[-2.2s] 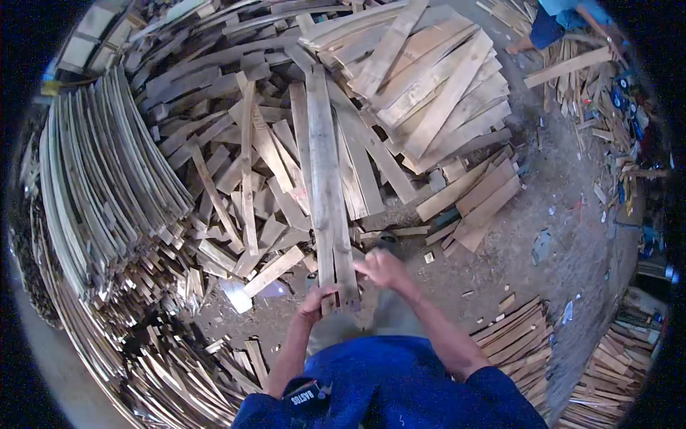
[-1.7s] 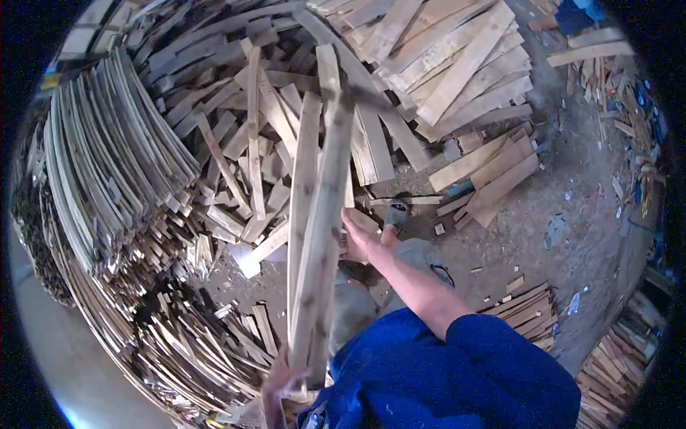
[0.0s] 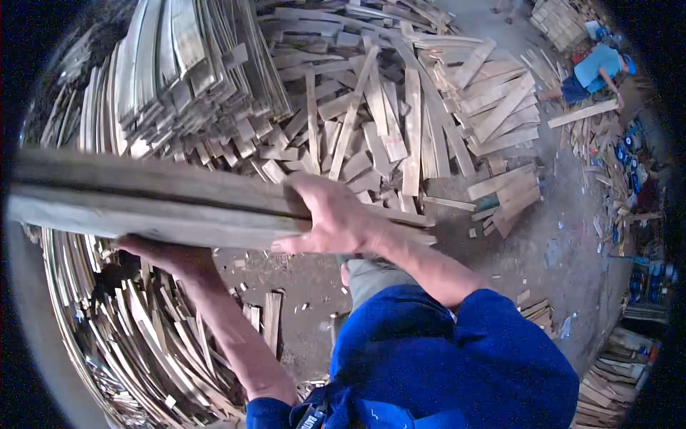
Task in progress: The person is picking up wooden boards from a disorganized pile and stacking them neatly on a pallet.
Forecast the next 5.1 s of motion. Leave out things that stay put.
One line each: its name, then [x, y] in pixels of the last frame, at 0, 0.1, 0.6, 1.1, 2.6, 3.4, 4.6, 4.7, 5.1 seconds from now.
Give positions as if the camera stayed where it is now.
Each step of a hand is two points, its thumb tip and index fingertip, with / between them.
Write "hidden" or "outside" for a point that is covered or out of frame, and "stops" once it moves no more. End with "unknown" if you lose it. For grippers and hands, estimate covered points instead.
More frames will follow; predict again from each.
bundle of long wooden boards: [209, 209] [215, 234] [182, 279] [150, 273] [118, 162] [104, 183] [158, 77] [164, 79] [180, 66]
left hand: [119, 262]/[142, 199] [142, 259]/[150, 225] [105, 289]/[114, 266] [76, 280]/[90, 243] [81, 182]/[93, 152] [78, 184]/[91, 168] [111, 65]/[132, 57] [127, 56]/[137, 52] [144, 50]/[148, 52]
right hand: [285, 248]/[291, 196] [275, 259]/[282, 212] [349, 233]/[352, 227] [344, 280]/[317, 270] [167, 203]/[186, 169] [173, 41]/[190, 16] [119, 113]/[135, 73] [121, 91]/[144, 59] [180, 26]/[190, 5]

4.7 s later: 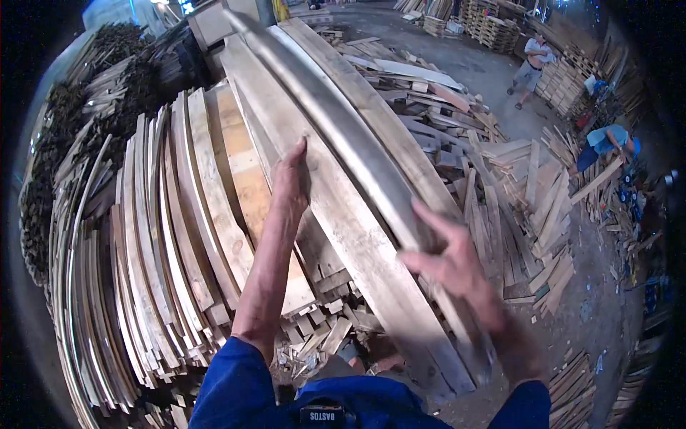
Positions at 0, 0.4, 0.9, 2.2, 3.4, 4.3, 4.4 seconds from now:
bundle of long wooden boards: [327, 198] [328, 176] [325, 187] [329, 198] [320, 164] [356, 172] [356, 172]
left hand: [291, 143]/[299, 140] [319, 145]/[316, 147] [312, 142]/[311, 145] [310, 143]/[316, 143] [307, 136]/[313, 138] [340, 380]/[339, 377] [347, 377]/[345, 373]
right hand: [406, 259]/[417, 200] [389, 135]/[398, 105] [382, 137]/[397, 116] [389, 322]/[407, 263] [432, 205]/[440, 185] outside outside

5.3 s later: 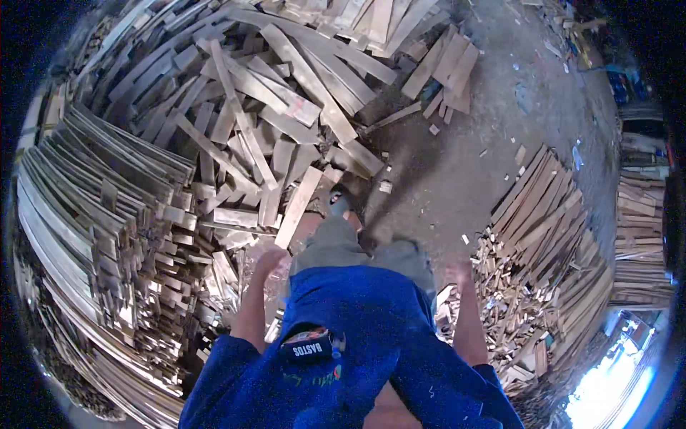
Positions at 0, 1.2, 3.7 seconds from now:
long pale wooden plank: [311, 82] [311, 82] [287, 112]
left hand: [268, 263]/[268, 264] [257, 149]/[252, 151] [292, 168]/[285, 166]
right hand: [431, 261]/[429, 261] [351, 149]/[356, 156] [328, 164]/[330, 163]

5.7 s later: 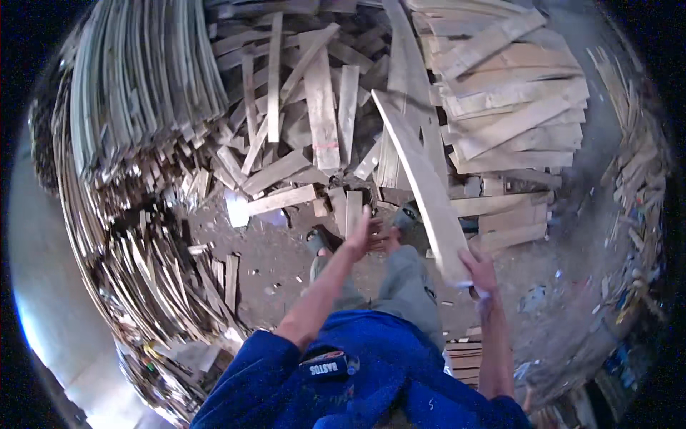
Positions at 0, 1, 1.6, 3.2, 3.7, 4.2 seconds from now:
long pale wooden plank: [424, 188] [280, 280] [157, 325] hidden hidden hidden
short narrow wooden board: [348, 113] [348, 113] [348, 113] [348, 113] [348, 113] [296, 166]
left hand: [365, 210]/[377, 222] [282, 288]/[292, 286] [160, 344]/[159, 339] [283, 256]/[281, 248] [315, 247]/[314, 243] [312, 209]/[320, 209]
right hand: [459, 264]/[457, 248] [422, 280]/[430, 262] [179, 246]/[186, 242] [356, 201]/[361, 197] [343, 128]/[355, 131] [318, 190]/[325, 193]

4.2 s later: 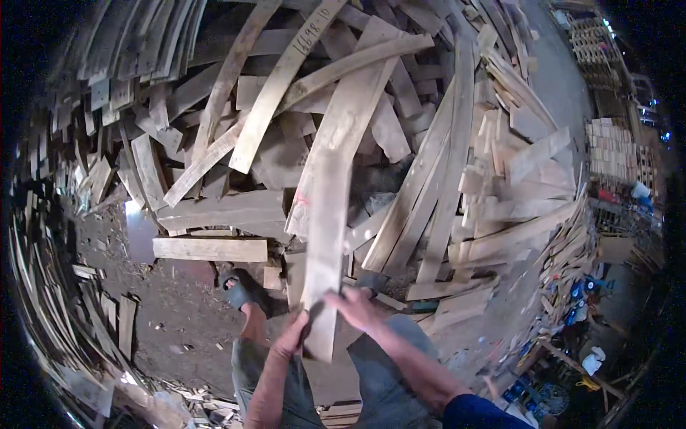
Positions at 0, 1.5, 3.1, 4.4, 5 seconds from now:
short narrow wooden board: [327, 252] [274, 260] hidden [216, 405] [225, 390]
wide pale wooden plank: [364, 91] [400, 70] outside [135, 413] hidden
left hand: [311, 308]/[315, 302] [275, 363]/[272, 350] outside/[152, 427] outside outside
right hand: [337, 288]/[337, 288] [431, 142]/[428, 145] outside outside unknown

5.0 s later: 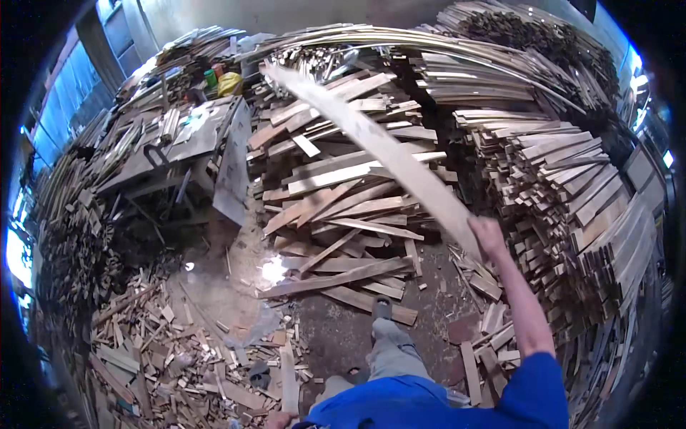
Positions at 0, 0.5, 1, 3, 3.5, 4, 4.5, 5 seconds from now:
short narrow wooden board: [288, 384] [293, 328] [294, 247] hidden hidden hidden hidden hidden
wide pale wooden plank: [377, 145] [381, 70] outside hidden hidden hidden hidden hidden
left hand: [296, 412]/[293, 414] [308, 334]/[307, 340] [306, 273]/[305, 279] [255, 356]/[248, 356] [360, 337]/[357, 333] [415, 412]/[411, 405] [416, 382]/[413, 381] [514, 340]/[513, 331]
right hand: [469, 224]/[471, 234] [433, 124]/[430, 128] [342, 122]/[338, 125] outside outside outside outside outside

